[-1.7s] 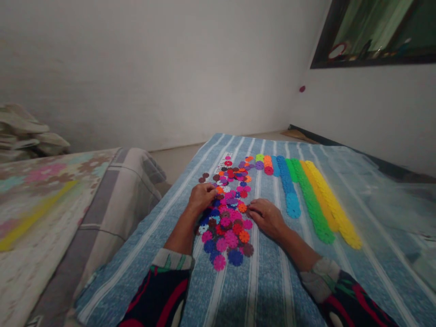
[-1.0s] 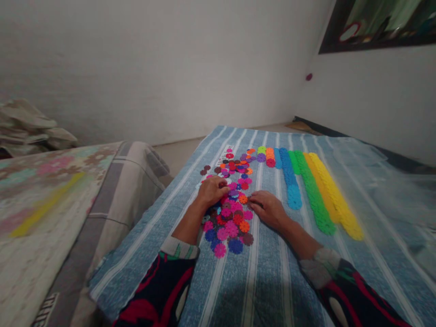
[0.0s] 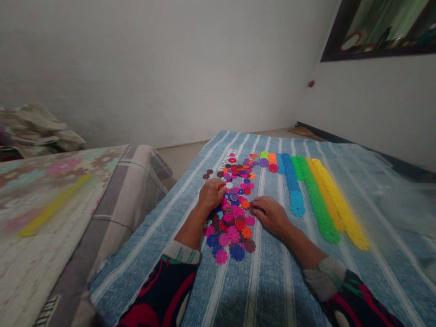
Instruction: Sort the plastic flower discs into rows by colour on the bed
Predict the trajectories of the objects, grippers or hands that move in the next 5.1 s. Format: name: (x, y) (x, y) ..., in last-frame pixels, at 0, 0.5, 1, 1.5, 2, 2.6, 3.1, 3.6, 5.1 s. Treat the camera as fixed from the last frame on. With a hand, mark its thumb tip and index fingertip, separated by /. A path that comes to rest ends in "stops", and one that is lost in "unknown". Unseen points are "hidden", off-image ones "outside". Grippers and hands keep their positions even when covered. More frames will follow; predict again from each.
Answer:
left hand: (224, 189)/(228, 189) (220, 200)/(223, 199) (218, 199)/(218, 199) (222, 199)/(220, 199) (221, 191)/(219, 199) (218, 186)/(217, 194) (219, 186)/(218, 194) (219, 186)/(217, 194) (236, 190)/(237, 197)
right hand: (253, 210)/(249, 209) (253, 210)/(249, 210) (253, 210)/(249, 210) (235, 201)/(236, 202) (239, 196)/(238, 200) (246, 193)/(244, 197) (242, 196)/(239, 197) (234, 202)/(235, 199) (239, 194)/(239, 196)

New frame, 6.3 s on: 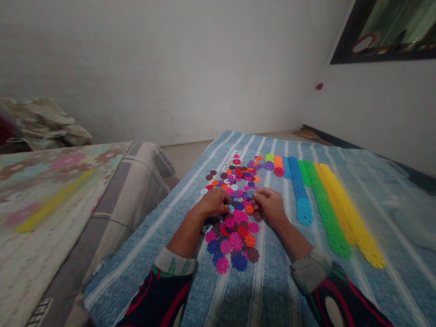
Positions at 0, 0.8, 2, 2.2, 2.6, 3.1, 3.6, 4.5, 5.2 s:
light blue flower disc: (251, 193) (247, 195) (292, 168) (289, 168) (288, 168) (285, 171) stops
left hand: (226, 210)/(223, 211) (233, 202)/(229, 202) (238, 188)/(233, 191) (238, 189)/(233, 192) (238, 189)/(233, 192) (239, 190)/(234, 194) (239, 190)/(233, 194) (225, 197)/(216, 199) (214, 210)/(202, 208)
right hand: (252, 193)/(254, 195) (247, 197)/(248, 200) (291, 173)/(288, 174) (288, 173)/(286, 173) (289, 173)/(286, 170) (289, 175)/(282, 171) unknown

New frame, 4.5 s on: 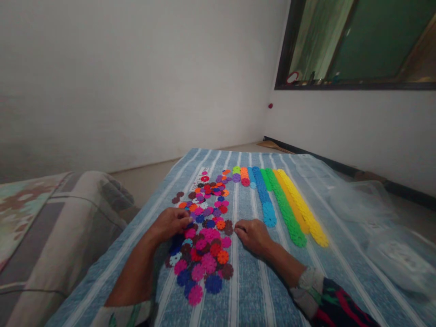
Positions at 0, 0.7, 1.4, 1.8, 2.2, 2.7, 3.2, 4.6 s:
left hand: (195, 221)/(186, 226) (183, 239)/(169, 240) (187, 246)/(173, 246) (191, 246)/(176, 246) (188, 250)/(177, 247) (184, 256)/(178, 253) (182, 263)/(182, 254) (181, 272)/(186, 259)
right hand: (236, 229)/(234, 233) (238, 229)/(234, 232) (237, 228)/(233, 230) (237, 228)/(233, 231) (238, 230)/(235, 233) (239, 231)/(236, 235) (197, 251)/(192, 247) (208, 233)/(206, 237)

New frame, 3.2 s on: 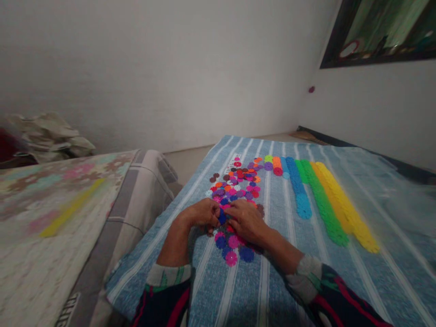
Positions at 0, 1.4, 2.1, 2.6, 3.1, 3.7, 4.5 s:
left hand: (218, 227)/(218, 220) (217, 234)/(221, 225) (225, 220)/(221, 218) (215, 191)/(216, 192) (221, 193)/(220, 189) (223, 192)/(223, 187) (214, 183)/(212, 185)
right hand: (230, 221)/(225, 217) (239, 209)/(237, 212) (238, 205)/(236, 207) stops

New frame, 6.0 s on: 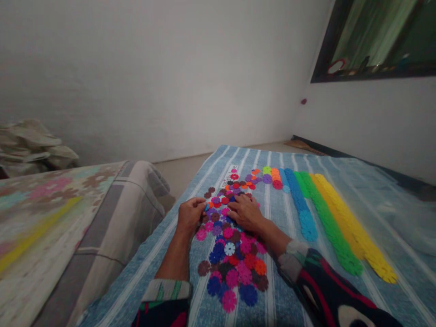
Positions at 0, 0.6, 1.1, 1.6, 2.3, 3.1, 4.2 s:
light blue flower disc: (206, 207) (207, 207) (207, 205) (208, 206) (240, 207) (296, 177) (289, 175)
left hand: (207, 204)/(206, 203) (208, 203)/(207, 202) (208, 204)/(207, 202) (210, 204)/(208, 202) (241, 207)/(239, 201) (276, 196)/(277, 195) (283, 187)/(282, 185)
right hand: (227, 213)/(228, 210) (228, 263)/(226, 240) (243, 214)/(242, 211) (236, 247)/(237, 234) (249, 213)/(243, 209) (298, 181)/(293, 183) (292, 179)/(288, 181)

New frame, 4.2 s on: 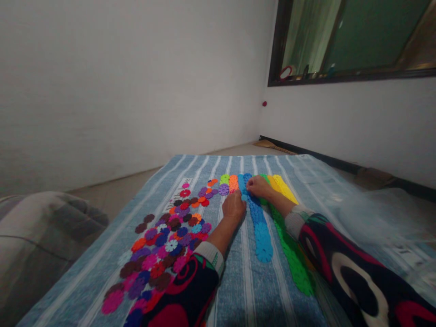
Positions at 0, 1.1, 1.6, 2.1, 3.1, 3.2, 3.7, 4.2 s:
left hand: (242, 201)/(241, 198) (244, 202)/(242, 199) (245, 202)/(240, 199) (244, 206)/(240, 203) (130, 268)/(138, 264) (142, 274)/(147, 271) (150, 291)/(152, 288) (142, 290)/(130, 308)
right hand: (251, 190)/(247, 192) (250, 192)/(246, 194) (252, 194)/(248, 196) (247, 209)/(243, 212) (216, 262)/(212, 264) (216, 263)/(212, 265) stops

